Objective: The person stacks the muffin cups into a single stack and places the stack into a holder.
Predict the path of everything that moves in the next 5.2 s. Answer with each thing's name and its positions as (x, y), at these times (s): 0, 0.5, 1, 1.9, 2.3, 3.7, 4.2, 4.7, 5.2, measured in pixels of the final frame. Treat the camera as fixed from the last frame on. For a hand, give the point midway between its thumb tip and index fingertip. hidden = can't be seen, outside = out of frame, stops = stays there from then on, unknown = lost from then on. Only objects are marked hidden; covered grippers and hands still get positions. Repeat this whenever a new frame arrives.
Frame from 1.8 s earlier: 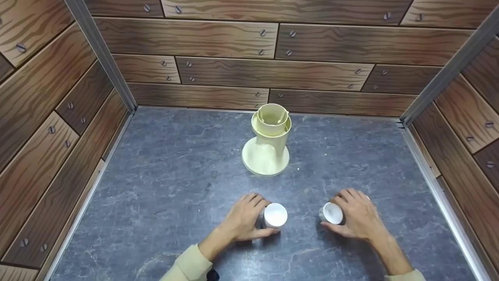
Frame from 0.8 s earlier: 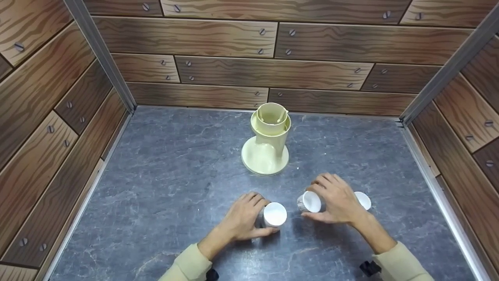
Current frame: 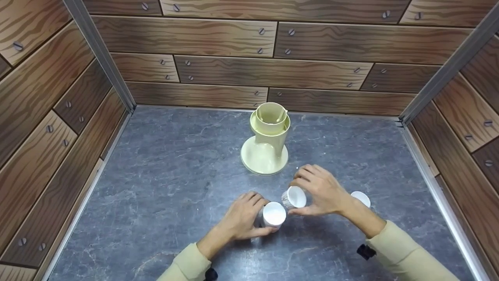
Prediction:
white patterned muffin cup: (295, 198) (288, 202) (282, 207) (278, 212) stops
right hand: (296, 202) (289, 206) (284, 211) (280, 216) (279, 216) (283, 214) (300, 207) (320, 201) (337, 197)

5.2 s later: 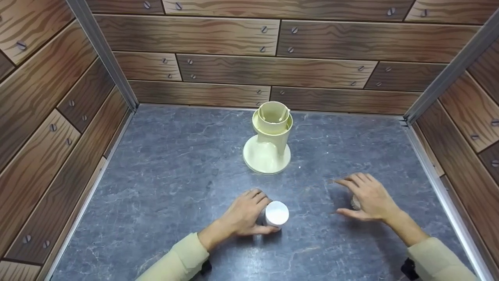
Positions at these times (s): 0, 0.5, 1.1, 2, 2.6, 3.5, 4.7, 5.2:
white patterned muffin cup: (356, 202) (356, 202) (362, 201) (361, 201) (355, 199) (344, 198) (328, 197) (321, 197)
right hand: (340, 197) (353, 196) (360, 201) (364, 203) (359, 201) (347, 200) (330, 199) (325, 199)

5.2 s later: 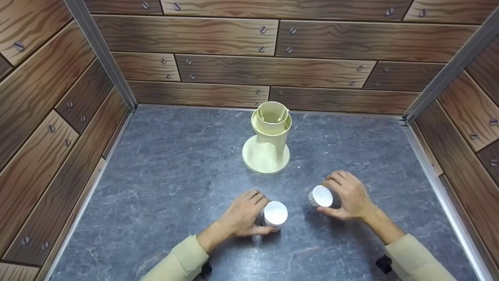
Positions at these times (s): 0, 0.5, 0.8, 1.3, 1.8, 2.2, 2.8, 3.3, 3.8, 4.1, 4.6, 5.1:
white patterned muffin cup: (320, 197) (313, 197) (308, 199) (301, 201) (294, 204) (288, 207) (281, 210) (278, 211) stops
right hand: (324, 199) (316, 200) (311, 200) (305, 204) (298, 207) (293, 209) (286, 213) (284, 212) (282, 214) stops

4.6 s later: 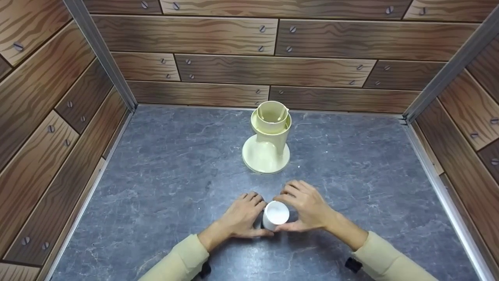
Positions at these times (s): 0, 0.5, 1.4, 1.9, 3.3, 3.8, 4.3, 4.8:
stack of white muffin cups: (274, 217) (275, 217) (275, 216) (277, 212) (277, 172) (276, 158) (278, 143) (277, 128)
white patterned muffin cup: (277, 213) (277, 213) (278, 213) (278, 210) (278, 170) (277, 155) (279, 140) (279, 125)
left hand: (277, 221) (277, 222) (277, 221) (277, 216) (278, 179) (279, 164) (278, 151) (276, 137)
right hand: (281, 216) (281, 216) (281, 215) (282, 212) (282, 172) (281, 159) (283, 143) (283, 127)

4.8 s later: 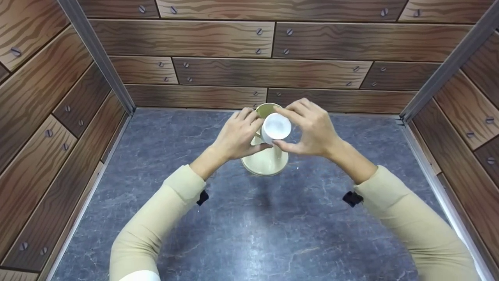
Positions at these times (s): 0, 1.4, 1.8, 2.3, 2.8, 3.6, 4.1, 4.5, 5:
stack of white muffin cups: (275, 130) (273, 105) (274, 104) (273, 106) (273, 105) (273, 107) stops
white patterned muffin cup: (277, 126) (275, 101) (275, 100) (275, 102) (275, 101) (273, 103) stops
left hand: (274, 139) (273, 118) (272, 117) (273, 121) (273, 122) (273, 122) stops
right hand: (281, 129) (279, 107) (279, 107) (279, 108) (278, 108) (278, 110) (277, 111) stops

